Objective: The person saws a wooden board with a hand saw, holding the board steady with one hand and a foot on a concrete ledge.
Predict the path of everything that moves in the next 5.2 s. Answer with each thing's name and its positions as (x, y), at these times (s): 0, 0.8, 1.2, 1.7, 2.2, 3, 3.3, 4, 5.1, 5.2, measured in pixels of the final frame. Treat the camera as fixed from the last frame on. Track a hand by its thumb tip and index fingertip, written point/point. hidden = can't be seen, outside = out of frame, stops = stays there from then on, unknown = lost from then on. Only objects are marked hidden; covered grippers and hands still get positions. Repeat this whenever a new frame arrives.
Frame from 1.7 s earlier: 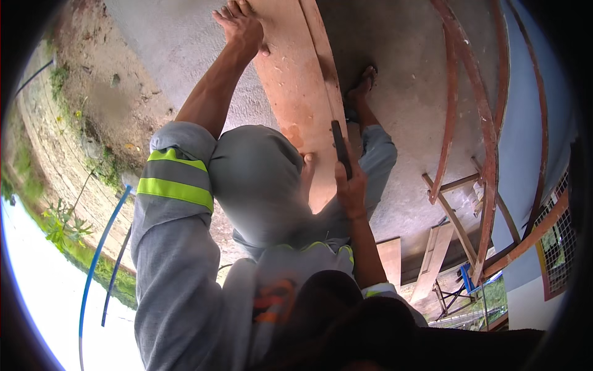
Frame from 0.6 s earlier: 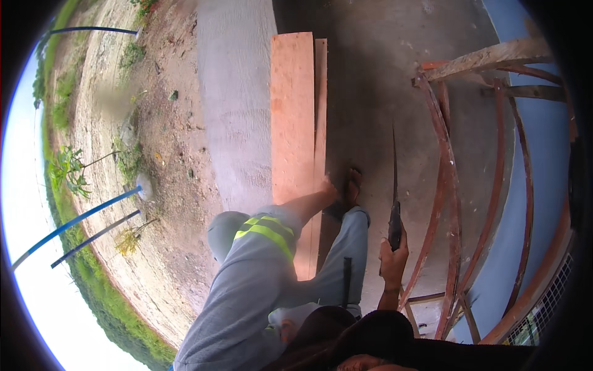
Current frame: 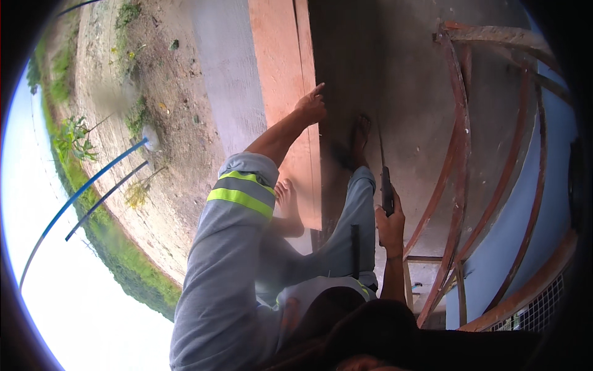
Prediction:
hand saw with black handle: (385, 169) (311, 158) (306, 167) (305, 136) (304, 147) (309, 89) (306, 118) (302, 146) (304, 180) (311, 133)
left hand: (316, 115)/(314, 117) (274, 96)/(274, 49) (294, 48)/(281, 28) (288, 52)/(280, 32) (287, 50)/(276, 30) (294, 50)/(284, 30) (293, 51)/(286, 30) (284, 52)/(274, 32) (288, 50)/(277, 30) (293, 52)/(283, 31)
right hand: (379, 208)/(391, 188) (305, 198)/(321, 180) (295, 210)/(314, 195) (298, 172)/(313, 158) (295, 182)/(309, 169) (303, 115)/(318, 105) (295, 155)/(314, 141) (295, 181)/(310, 167) (290, 217)/(307, 204) (301, 162)/(317, 150)

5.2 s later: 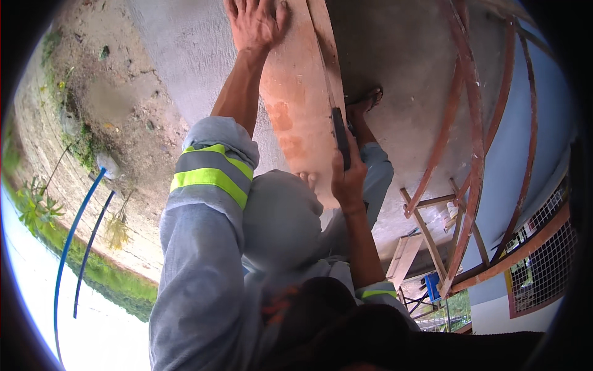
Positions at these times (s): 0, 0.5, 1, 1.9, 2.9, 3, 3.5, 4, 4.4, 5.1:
hand saw with black handle: (335, 109) (339, 122) (334, 119) (344, 182) (345, 178) (338, 115) (335, 92) (352, 188) (342, 160) (325, 81)
long plywood board: (296, 58) (294, 56) hidden hidden hidden (298, 64) (299, 62) (295, 62) (297, 69) (299, 77)
right hand: (336, 150)/(347, 129) (344, 169)/(353, 148) (339, 165)/(349, 144) (349, 236)/(358, 211) (346, 218)/(356, 193) (338, 152)/(349, 131) (337, 130)/(346, 111) (354, 240)/(363, 218) (347, 209)/(357, 186) (331, 115)/(340, 99)

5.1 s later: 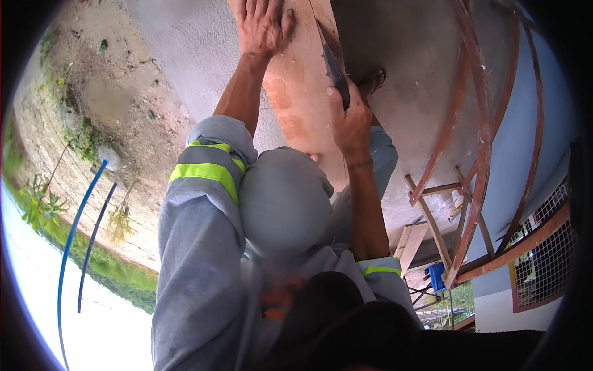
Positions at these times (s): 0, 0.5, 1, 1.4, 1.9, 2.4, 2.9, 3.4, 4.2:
hand saw with black handle: (328, 56) (354, 147) (348, 149) (353, 175) (331, 59) (352, 159) (334, 91) (349, 152) (330, 76)
right hand: (334, 91)/(344, 75) (355, 194)/(365, 173) (350, 202)/(362, 177) (354, 233)/(367, 209) (335, 96)/(347, 77) (353, 221)/(366, 198) (339, 139)/(352, 116) (354, 205)/(362, 181) (336, 107)/(344, 89)

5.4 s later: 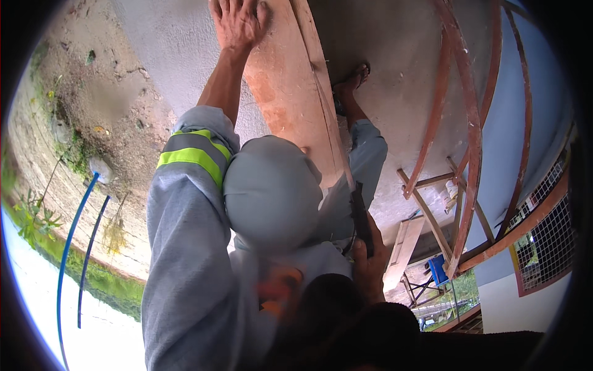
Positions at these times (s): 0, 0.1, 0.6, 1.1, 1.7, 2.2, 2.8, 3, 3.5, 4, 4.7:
hand saw with black handle: (349, 176) (334, 131) (335, 110) (335, 128) (331, 75) (333, 88) (320, 81) (331, 109) (328, 100) (321, 84) (330, 131)
long plywood board: (283, 51) (286, 49) (286, 48) (287, 47) (296, 51) (292, 48) (286, 45) (283, 43) (288, 42) (283, 55) (286, 55)
right hand: (347, 236)/(361, 206) (341, 181)/(353, 156) (336, 163)/(352, 137) (342, 177)/(350, 154) (333, 110)/(343, 91) (337, 132)/(348, 112) (323, 116)/(332, 98) (335, 158)/(349, 133) (329, 144)/(335, 124) (323, 117)/(334, 97) (332, 179)/(344, 155)

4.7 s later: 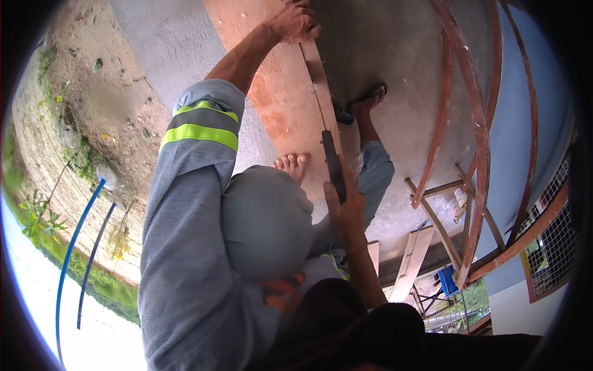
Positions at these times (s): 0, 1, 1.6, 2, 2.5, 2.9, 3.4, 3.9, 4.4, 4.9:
hand saw with black handle: (326, 133) (329, 136) (349, 190) (333, 140) (334, 150) (322, 97) (324, 97) (324, 98) (327, 104) (329, 119)
left hand: (314, 30)/(304, 29) (315, 33)/(302, 31) (320, 32)/(305, 30) (316, 33)/(300, 33) (313, 29)/(300, 28) (319, 30)/(305, 28) stops
right hand: (328, 183)/(342, 158) (337, 181)/(347, 160) (355, 239)/(364, 215) (341, 185)/(352, 162) (341, 200)/(351, 174) (325, 125)/(336, 109) (323, 122)/(333, 105) (323, 123)/(334, 107) (327, 131)/(335, 115) (329, 152)/(340, 135)

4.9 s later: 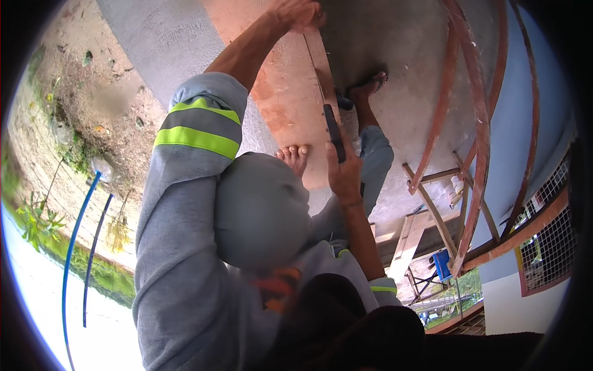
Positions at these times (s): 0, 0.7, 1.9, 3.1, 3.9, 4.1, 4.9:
hand saw with black handle: (328, 111) (333, 131) (323, 105) (320, 89) (325, 108) (347, 197) (355, 172)
long plywood board: (287, 52) (282, 54) (276, 48) (271, 59) (278, 62) (276, 64) (294, 68)
left hand: (321, 18)/(302, 14) (313, 19)/(293, 17) (315, 17)/(300, 11) (292, 94)/(309, 49) (297, 94)/(305, 41) (291, 94)/(298, 42) (298, 102)/(306, 50)
right hand: (329, 145)/(339, 127) (339, 171)/(348, 150) (322, 126)/(332, 111) (319, 104)/(325, 94) (323, 132)/(330, 116) (352, 244)/(359, 219) (357, 213)/(366, 194)

